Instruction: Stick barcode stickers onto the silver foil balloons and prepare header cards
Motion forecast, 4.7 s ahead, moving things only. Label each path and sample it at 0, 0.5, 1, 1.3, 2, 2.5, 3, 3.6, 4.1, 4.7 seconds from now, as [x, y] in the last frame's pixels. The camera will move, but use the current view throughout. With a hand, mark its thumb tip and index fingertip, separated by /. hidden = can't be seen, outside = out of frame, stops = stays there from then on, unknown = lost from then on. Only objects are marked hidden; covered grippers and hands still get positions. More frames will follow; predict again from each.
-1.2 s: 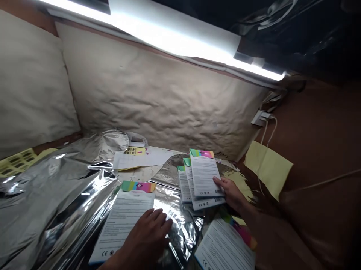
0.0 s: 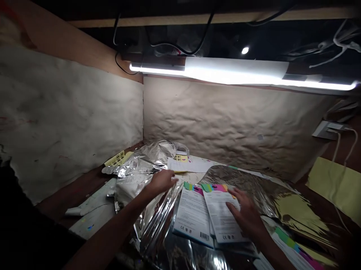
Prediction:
balloon packet with rainbow header: [225, 214] [223, 207] [223, 207] [223, 207] [223, 207] [223, 207] [223, 207] [223, 207] [223, 207] [214, 215]
white paper strip: [189, 165] [187, 165] [187, 164] [186, 164] [186, 165] [171, 170] [174, 168] [181, 165] [199, 193] [193, 203]
small white sticker: hidden hidden hidden hidden hidden [159, 164] [165, 169] [169, 170] [175, 179] hidden
left hand: [177, 180]/[175, 178] [174, 163]/[173, 164] [176, 169]/[175, 168] [177, 170]/[175, 168] [171, 169]/[167, 161] [160, 154]/[157, 150] [168, 159]/[168, 155] [175, 163]/[175, 163] [188, 176]/[187, 177] [186, 179]/[186, 181]
right hand: [228, 201]/[227, 190] [178, 170]/[176, 167] [175, 169]/[174, 169] [180, 168]/[178, 171] [169, 176]/[166, 175] [181, 156]/[182, 153] [181, 156]/[183, 153] [194, 147]/[195, 148] [214, 202]/[212, 204] [219, 208]/[221, 200]

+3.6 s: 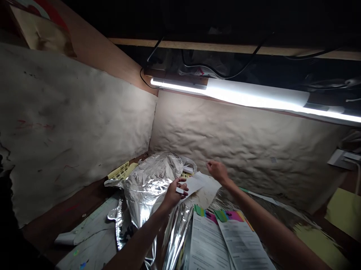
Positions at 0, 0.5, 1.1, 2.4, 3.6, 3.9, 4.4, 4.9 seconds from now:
balloon packet with rainbow header: [243, 240] [243, 240] [234, 254] outside outside [299, 261] [271, 257] [261, 265]
balloon packet with rainbow header: [206, 240] [206, 240] [206, 240] [265, 262] outside hidden hidden hidden
balloon packet with rainbow header: hidden hidden hidden [273, 269] outside hidden hidden hidden
balloon packet with rainbow header: hidden hidden hidden [269, 265] outside hidden hidden hidden
white paper strip: [193, 184] [219, 224] [212, 236] [214, 214] [214, 217] [214, 206] [190, 193] [199, 198]
small white sticker: [180, 191] [189, 203] hidden [195, 216] [205, 228] [189, 208] [185, 204] [198, 217]
left hand: [188, 182]/[186, 181] [206, 201]/[202, 201] [201, 204]/[202, 206] [212, 207]/[213, 204] [223, 226]/[212, 214] [209, 206]/[206, 201] [196, 196]/[192, 198] [216, 210]/[211, 210]
right hand: [206, 164]/[206, 166] [238, 239]/[233, 239] [241, 245]/[240, 233] outside/[276, 261] outside outside/[305, 260] [284, 268]/[276, 254] [274, 263]/[262, 251]

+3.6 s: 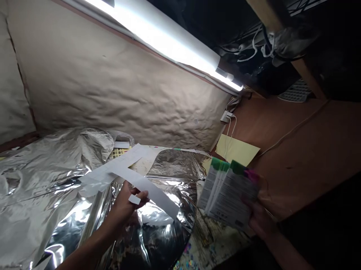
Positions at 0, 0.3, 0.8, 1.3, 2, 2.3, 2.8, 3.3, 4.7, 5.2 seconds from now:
balloon packet with rainbow header: [236, 197] [201, 184] [187, 190] [181, 199] [165, 188] [168, 192] [146, 185] [149, 189] [138, 180] [145, 182]
white paper strip: [144, 185] [142, 176] [116, 172] [123, 175] [112, 177] [115, 184] [197, 156] [206, 160] [148, 170] [148, 172]
small white sticker: [134, 200] [108, 192] [109, 187] [124, 195] [138, 212] [141, 217] [125, 192] [130, 196] [121, 194] [128, 201]
left hand: [152, 190]/[144, 182] [136, 178]/[134, 174] [124, 173]/[119, 176] [144, 179]/[141, 180] [154, 209]/[154, 188] [156, 213]/[155, 193] [144, 182]/[145, 179] [146, 185]/[147, 183] [137, 175]/[133, 168] [146, 182]/[144, 176]
right hand: [238, 194]/[235, 187] [203, 191]/[204, 181] [193, 193]/[191, 186] [188, 194]/[182, 190] [168, 197]/[170, 185] [168, 205]/[167, 196] [222, 170]/[215, 163] [227, 165]/[232, 163] [167, 174]/[165, 167] [165, 173]/[159, 168]

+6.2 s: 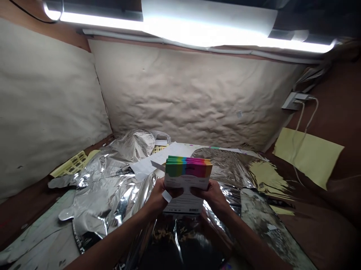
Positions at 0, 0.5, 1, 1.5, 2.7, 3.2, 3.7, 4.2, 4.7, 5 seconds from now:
balloon packet with rainbow header: [186, 186] [188, 188] [182, 185] [186, 189] [197, 190] [192, 195] [190, 195] [185, 194] [184, 186] [178, 186]
white paper strip: [183, 181] [186, 186] [178, 179] [185, 186] [163, 172] [185, 186] [189, 190] [186, 187] [181, 180] [178, 176]
small white sticker: [167, 197] [168, 200] [164, 195] [168, 199] hidden [164, 192] [168, 197] [170, 196] [167, 189] hidden
left hand: [184, 192]/[184, 184] [186, 192]/[186, 184] [180, 189]/[180, 177] [185, 193]/[185, 181] [169, 175]/[175, 179] [180, 181]/[184, 189] [184, 188]/[185, 188] [183, 185]/[181, 185] [179, 190]/[175, 192] [176, 179]/[175, 178]
right hand: [191, 192]/[189, 184] [193, 192]/[190, 187] [199, 185]/[195, 183] [198, 192]/[193, 186] [205, 186]/[198, 180] [198, 187]/[193, 184] [196, 190]/[190, 187] [204, 186]/[205, 173] [171, 196]/[171, 204] [195, 180]/[195, 181]

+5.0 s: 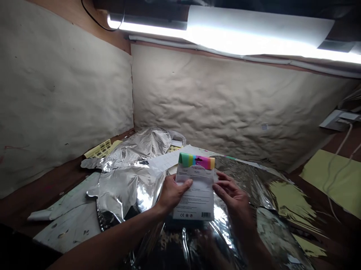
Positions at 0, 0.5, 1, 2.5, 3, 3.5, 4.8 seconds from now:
white paper strip: [195, 178] [199, 181] [199, 180] [199, 171] hidden hidden hidden
stack of white paper strips: [166, 160] [166, 160] [166, 160] [166, 160] [166, 160] [166, 160] [202, 157]
left hand: [193, 180]/[190, 180] [197, 183]/[194, 181] [198, 185]/[195, 181] [185, 170]/[187, 171] unknown
right hand: [214, 185]/[213, 187] [207, 184]/[207, 186] [210, 185]/[225, 176] [230, 185]/[218, 178] [216, 197]/[210, 182] [199, 190]/[196, 186] [187, 150]/[187, 150]

